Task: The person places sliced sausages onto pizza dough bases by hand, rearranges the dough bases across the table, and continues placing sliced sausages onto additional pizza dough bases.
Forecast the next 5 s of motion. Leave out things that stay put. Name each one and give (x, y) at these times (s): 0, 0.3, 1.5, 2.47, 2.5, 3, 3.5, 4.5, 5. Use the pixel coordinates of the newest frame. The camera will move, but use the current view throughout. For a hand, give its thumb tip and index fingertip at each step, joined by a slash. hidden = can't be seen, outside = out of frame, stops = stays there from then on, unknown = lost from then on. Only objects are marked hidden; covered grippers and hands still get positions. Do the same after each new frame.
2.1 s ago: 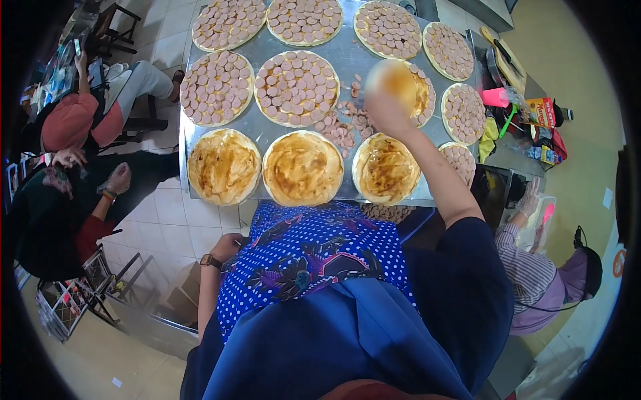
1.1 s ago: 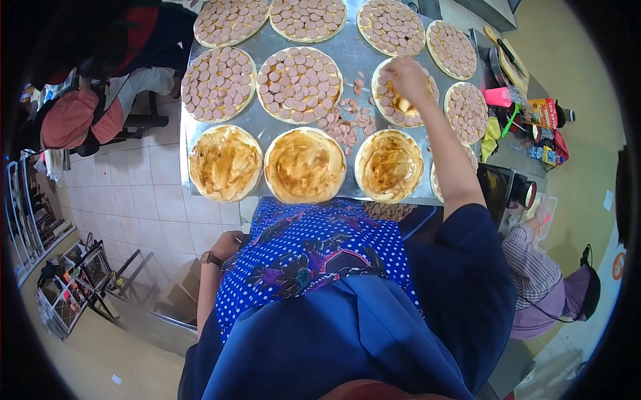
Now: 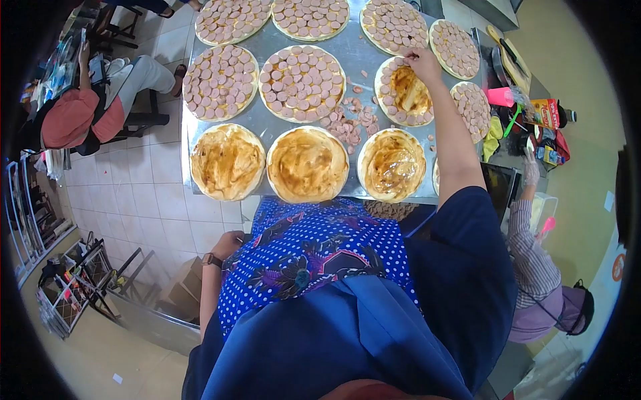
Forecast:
second pinch of sausage slices: hidden hidden (324, 117) (415, 71) (415, 70) (396, 87) hidden hidden hidden
round pink sausage slice: hidden hidden hidden hidden hidden hidden hidden (372, 99) (421, 74)
right hand: (406, 59)/(408, 54) (397, 65)/(399, 62) (329, 126)/(330, 120) (415, 68)/(417, 67) (416, 68)/(417, 67) (395, 84)/(390, 84) (379, 115)/(379, 114) (385, 99)/(383, 95) (419, 73)/(424, 73)

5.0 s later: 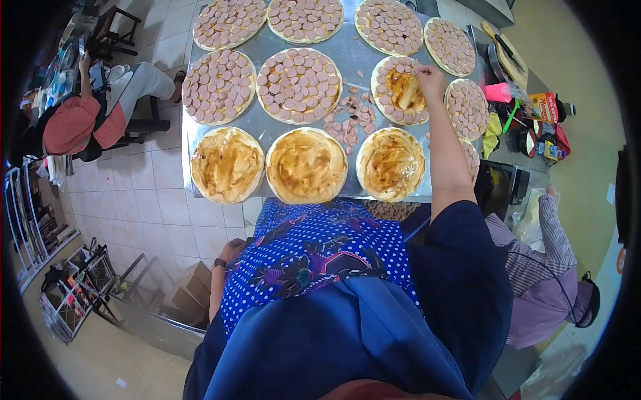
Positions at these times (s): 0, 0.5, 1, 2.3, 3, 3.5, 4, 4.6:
round pink sausage slice: hidden hidden (353, 94) (416, 79) (423, 77) stops
small handful of sausage slices: hidden hidden hidden hidden (343, 123) (344, 122) (384, 91) (428, 85)
right hand: (415, 71)/(420, 71) (354, 104)/(352, 102) (360, 103)/(356, 101) (415, 78)/(417, 75) (350, 128)/(344, 123) (349, 127)/(346, 120) (387, 91)/(390, 90) (431, 82)/(434, 81)

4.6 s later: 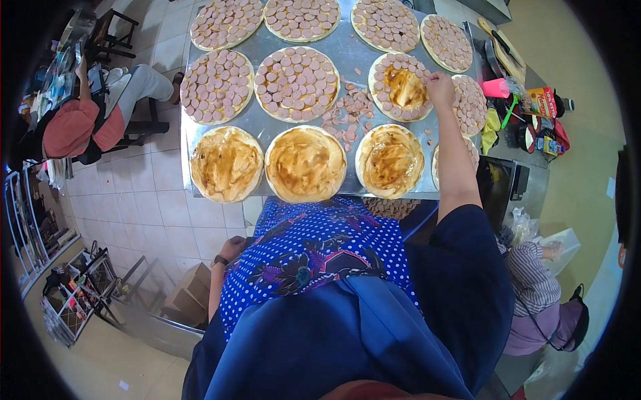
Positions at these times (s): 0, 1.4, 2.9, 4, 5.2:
small handful of sausage slices: (426, 81) (404, 88) (425, 96) (405, 106) (406, 112)
right hand: (429, 79)/(431, 78) (403, 89)/(403, 86) (429, 96)/(426, 90) (404, 104)/(405, 101) (356, 116)/(352, 109)

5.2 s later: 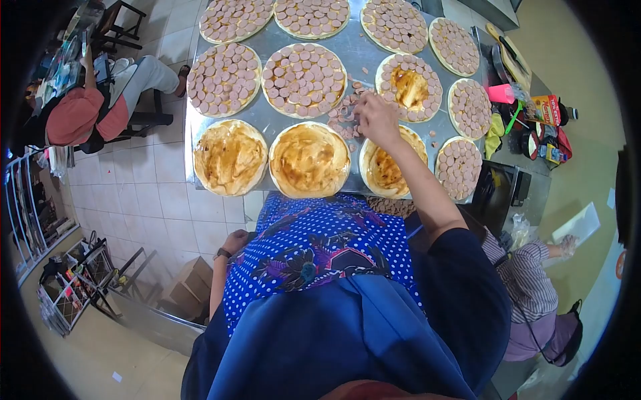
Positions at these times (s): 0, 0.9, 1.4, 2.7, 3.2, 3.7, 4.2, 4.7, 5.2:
round pink sausage slice: hidden (335, 116) (384, 85) hidden hidden hidden hidden hidden hidden
round pink sausage slice: hidden hidden hidden hidden (358, 107) (387, 86) (399, 79) stops
right hand: (362, 114)/(358, 107) (340, 114)/(343, 111) (383, 84)/(385, 82) (364, 105)/(368, 102) (362, 115)/(361, 110) (394, 86)/(395, 83) (399, 83)/(400, 80) (380, 103)/(375, 97) (361, 125)/(359, 119)

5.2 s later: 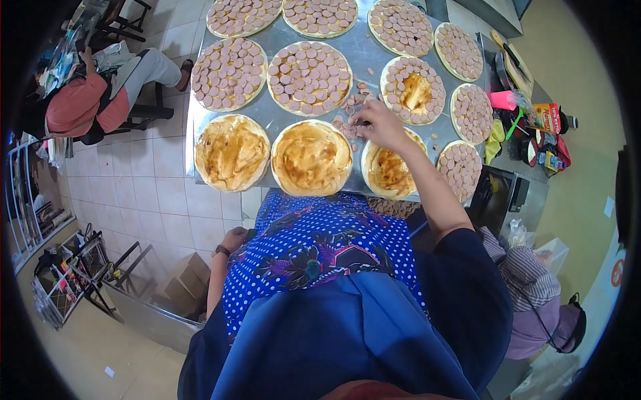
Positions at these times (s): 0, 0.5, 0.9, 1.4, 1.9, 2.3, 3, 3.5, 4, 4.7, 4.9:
round pink sausage slice: hidden hidden (344, 121) (392, 101) hidden hidden hidden hidden hidden hidden hidden
right hand: (365, 125)/(364, 119) (351, 125)/(344, 119) (349, 122)/(349, 119) (392, 100)/(393, 97) (386, 110)/(387, 107) (384, 103)/(379, 96) (372, 105)/(371, 96) (384, 106)/(379, 102) (378, 121)/(376, 114) (379, 103)/(372, 97) (363, 148)/(359, 143)

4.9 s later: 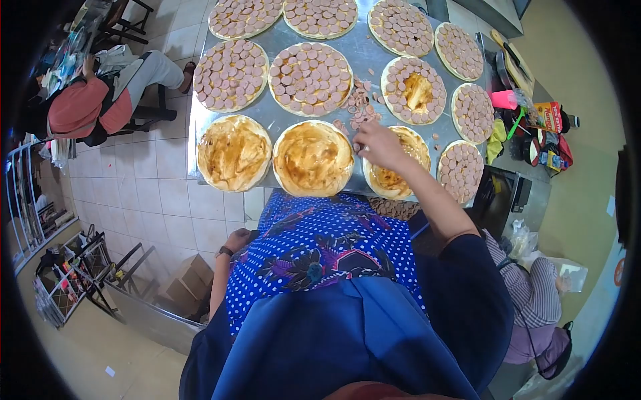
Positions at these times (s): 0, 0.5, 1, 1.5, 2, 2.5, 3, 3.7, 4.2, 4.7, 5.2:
round pink sausage slice: (358, 148) (408, 104) (413, 106) (411, 106) (411, 106) (411, 106) hidden hidden hidden hidden hidden
round pink sausage slice: hidden hidden hidden hidden hidden (351, 102) (358, 93) (414, 105) (411, 96) (417, 108) (417, 108)
right hand: (365, 148)/(360, 143) (409, 109)/(410, 103) (418, 116)/(412, 107) (352, 123)/(346, 120) (356, 112)/(354, 105) (348, 106)/(351, 101) (361, 108)/(362, 104) (416, 104)/(417, 101) (409, 99)/(409, 96) (377, 91)/(372, 87) (384, 106)/(378, 100)

